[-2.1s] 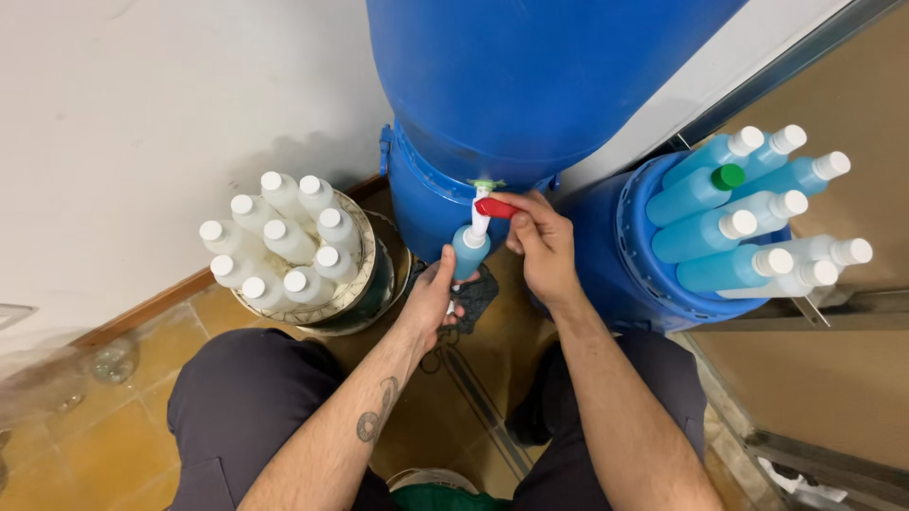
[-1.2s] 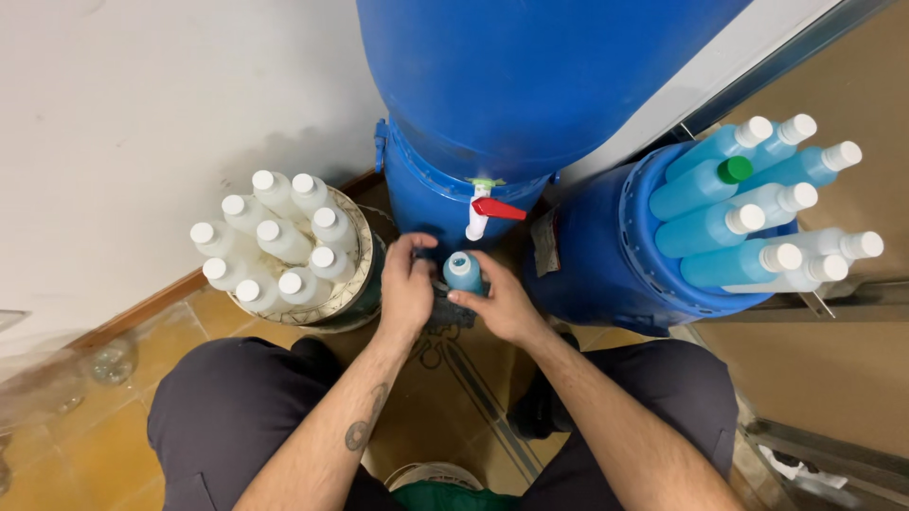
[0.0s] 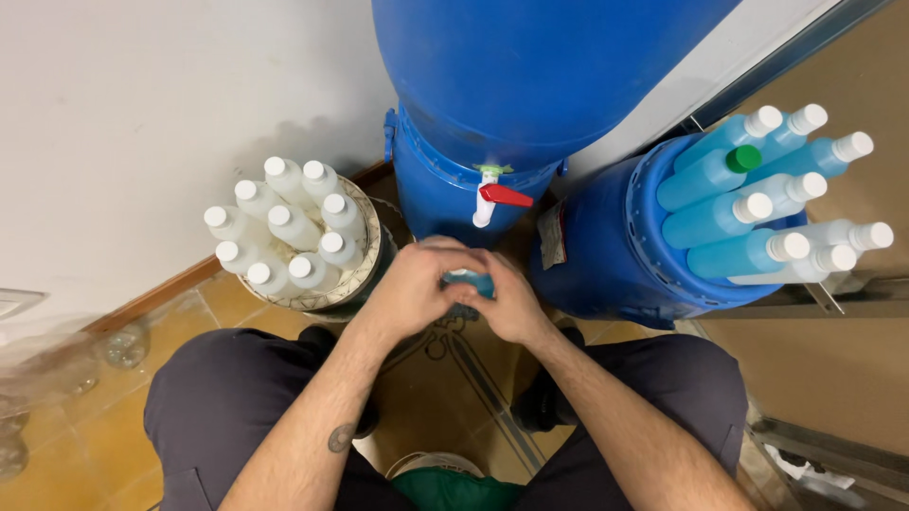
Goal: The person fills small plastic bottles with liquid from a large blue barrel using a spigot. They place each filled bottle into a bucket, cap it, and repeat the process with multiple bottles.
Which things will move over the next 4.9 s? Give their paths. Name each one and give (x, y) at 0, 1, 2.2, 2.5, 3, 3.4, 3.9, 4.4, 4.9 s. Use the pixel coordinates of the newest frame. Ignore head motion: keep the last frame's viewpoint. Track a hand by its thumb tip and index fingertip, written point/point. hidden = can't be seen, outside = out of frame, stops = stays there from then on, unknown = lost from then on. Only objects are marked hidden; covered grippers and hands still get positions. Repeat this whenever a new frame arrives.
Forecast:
small translucent plastic bottle: (470, 285) (544, 278) (819, 209) (837, 211) stops
small translucent plastic bottle: (829, 236) (829, 236) (829, 236) (825, 243) (696, 255) (496, 318) (479, 289) (474, 267) (473, 248)
white bottle cap: hidden (555, 237) (881, 193) stops
white bottle cap: (875, 236) (875, 236) (835, 227) (828, 225) (697, 254) (475, 269) (459, 258) (442, 248) (448, 274)
left hand: (478, 290)/(490, 272) (486, 278)/(487, 268) (450, 292)/(446, 278) (451, 290)/(446, 276) (487, 312)/(493, 277) (501, 311)/(493, 237) (479, 264)/(460, 276) (453, 250)/(461, 234) (454, 239)/(464, 268)
right hand: (455, 295)/(461, 253) (511, 279)/(532, 240) (793, 186)/(829, 186) (814, 219)/(836, 233) (691, 254)/(714, 240) (499, 287)/(505, 250) (454, 303)/(467, 282) (458, 287)/(473, 256) (457, 251)/(477, 219)

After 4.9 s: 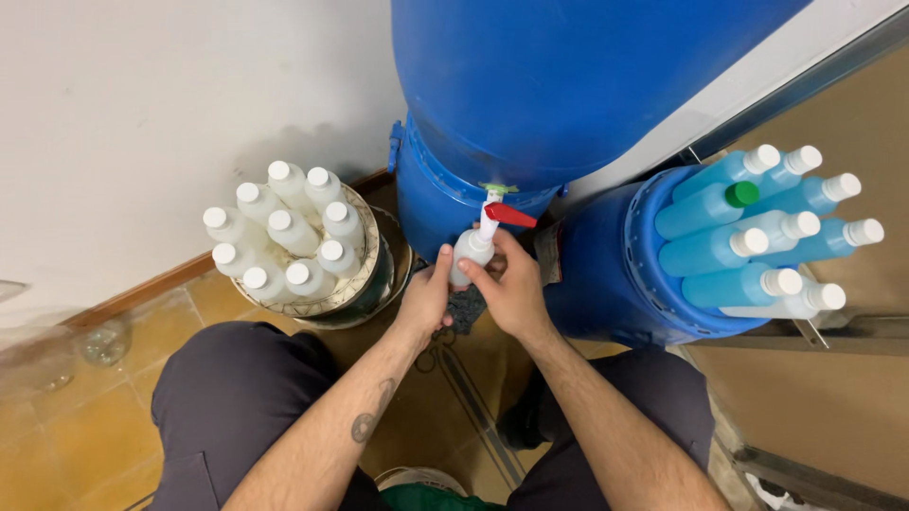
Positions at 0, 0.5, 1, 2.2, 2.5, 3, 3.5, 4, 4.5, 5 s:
white bottle cap: (443, 282) (447, 307) (449, 304) (446, 302) (444, 304) hidden hidden hidden hidden hidden
right hand: (454, 259)/(476, 228) (521, 249)/(525, 208) (499, 298)/(513, 229) (521, 242)/(494, 245) (487, 249)/(485, 242) stops

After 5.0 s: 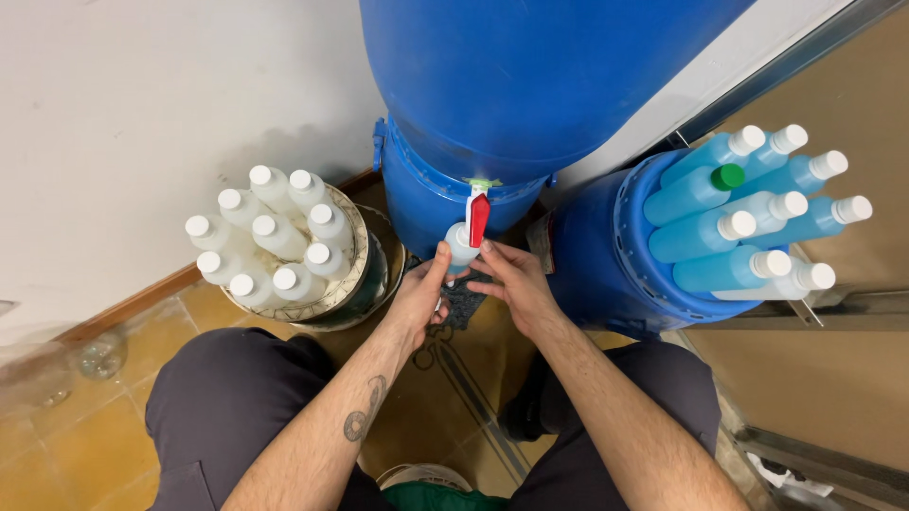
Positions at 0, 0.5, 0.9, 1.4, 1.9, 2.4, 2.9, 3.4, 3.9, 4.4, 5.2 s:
small translucent plastic bottle: (460, 248) (460, 247) (460, 247) (460, 248) (458, 247) (459, 247) (460, 247) (462, 246) (459, 252) (467, 289) (476, 301)
white bottle cap: hidden hidden hidden hidden hidden hidden hidden hidden hidden (455, 268) (468, 296)
red spigot handle: (479, 220) (479, 220) (479, 220) (479, 220) (479, 219) (479, 218) (482, 218) (490, 204) (494, 210) stops
left hand: (448, 238)/(452, 264) (448, 238)/(452, 264) (448, 237)/(453, 264) (447, 239)/(454, 264) (449, 238)/(455, 262) (448, 237)/(455, 261) (446, 236)/(454, 260) (445, 235)/(452, 260) (432, 245)/(444, 261) (480, 266)/(477, 258) (477, 294)/(465, 274)
right hand: (478, 240)/(472, 237) (478, 239)/(473, 237) (477, 239)/(474, 237) (465, 251)/(490, 217) (455, 240)/(493, 209) (460, 241)/(493, 206) (466, 245)/(491, 204) (518, 204)/(491, 187) (436, 274)/(446, 243) (435, 313)/(448, 283) (443, 312)/(459, 277)

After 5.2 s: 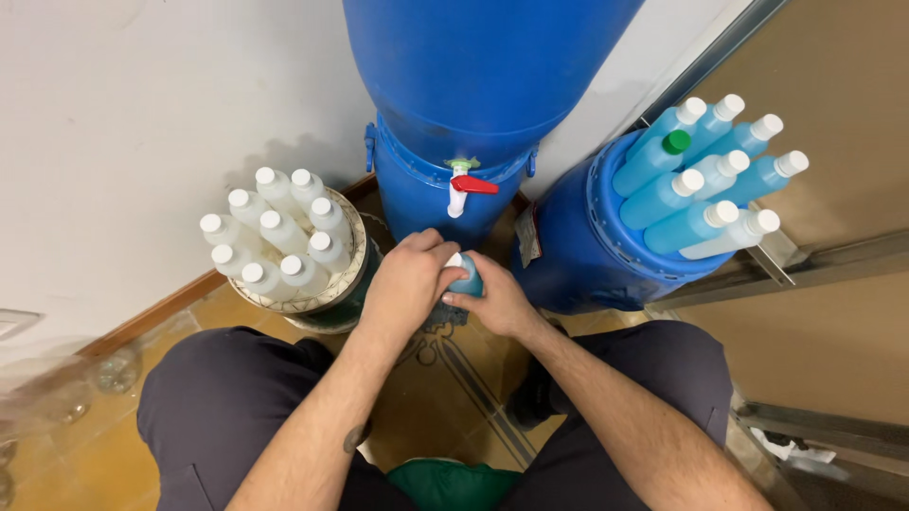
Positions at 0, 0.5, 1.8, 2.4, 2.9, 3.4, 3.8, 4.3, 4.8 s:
small translucent plastic bottle: (466, 278) (453, 282) (874, 197) (754, 222) (763, 221) stops
small translucent plastic bottle: (731, 237) (731, 237) (731, 237) (731, 237) (735, 241) (516, 310) (478, 285) (462, 269) (471, 268)
white bottle cap: (454, 261) (451, 260) outside (782, 211) (797, 211) stops
white bottle cap: (766, 221) (766, 221) (766, 221) (766, 221) (774, 228) (537, 274) (484, 259) (463, 243) (473, 234)
left hand: (467, 272)/(455, 256) (465, 277)/(468, 222) (465, 298)/(471, 287) (451, 305)/(456, 289) (453, 303)/(457, 288) (517, 345)/(512, 298) (496, 318)/(486, 279) (485, 294)/(462, 264) (490, 296)/(475, 261)
right hand: (439, 298)/(452, 265) (430, 303)/(440, 268) (844, 179)/(874, 189) (736, 208)/(745, 216) (733, 227)/(755, 222) (506, 282)/(543, 286) (495, 272)/(479, 239) (545, 261)/(480, 227) (492, 259)/(473, 231)

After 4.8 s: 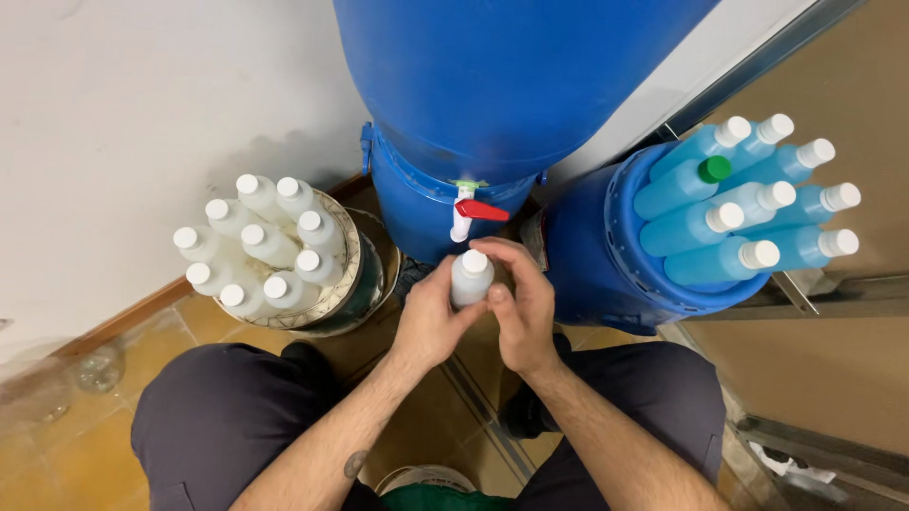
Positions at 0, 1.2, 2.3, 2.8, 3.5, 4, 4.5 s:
small translucent plastic bottle: (470, 282) (452, 254) (449, 250) (453, 255) stops
white bottle cap: (474, 261) (525, 253) (493, 290) (492, 273) stops
red spigot handle: (481, 210) (486, 211) (463, 219) stops
left hand: (490, 310)/(475, 270) (468, 282)/(450, 248) (468, 273)/(451, 239) (440, 265)/(443, 245) (443, 236)/(448, 243) (450, 238)/(449, 240) (459, 241)/(456, 236)
right hand: (495, 284)/(475, 244) (502, 240)/(503, 199) (467, 289)/(471, 229) (468, 263)/(468, 240) stops

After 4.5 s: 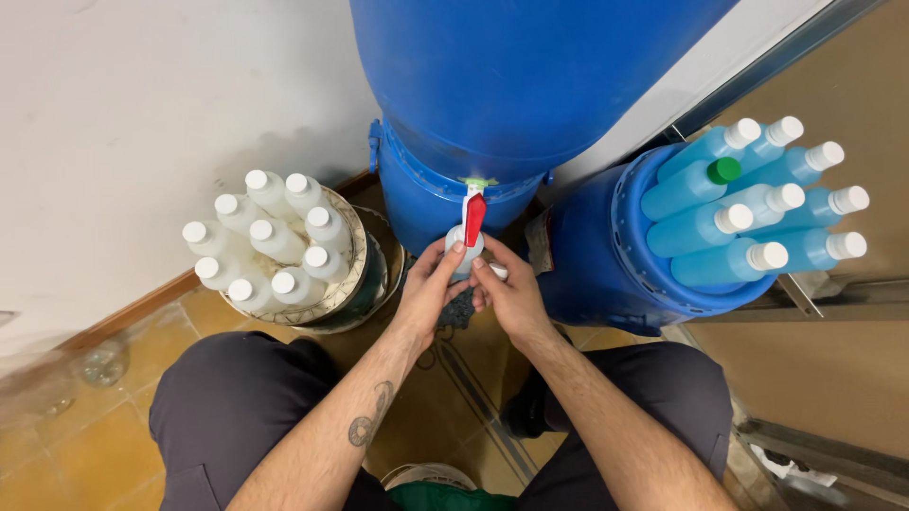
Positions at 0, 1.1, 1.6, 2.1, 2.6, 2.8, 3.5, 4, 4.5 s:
white bottle cap: (498, 270) (495, 270) (496, 269) (502, 266) (525, 250) (522, 249) (520, 243) stops
left hand: (467, 240)/(464, 235) (475, 253)/(453, 232) (473, 251)/(455, 229) (450, 235)/(453, 228) (440, 239)/(452, 228) (440, 238)/(451, 227) (444, 240)/(453, 229) (457, 270)/(450, 228) (481, 260)/(458, 225)
right hand: (473, 259)/(473, 235) (469, 258)/(472, 232) (467, 256)/(472, 231) (476, 256)/(476, 234) (505, 227)/(489, 216) (481, 240)/(489, 207) (454, 233)/(491, 203) (458, 235)/(489, 198) (467, 238)/(491, 199)

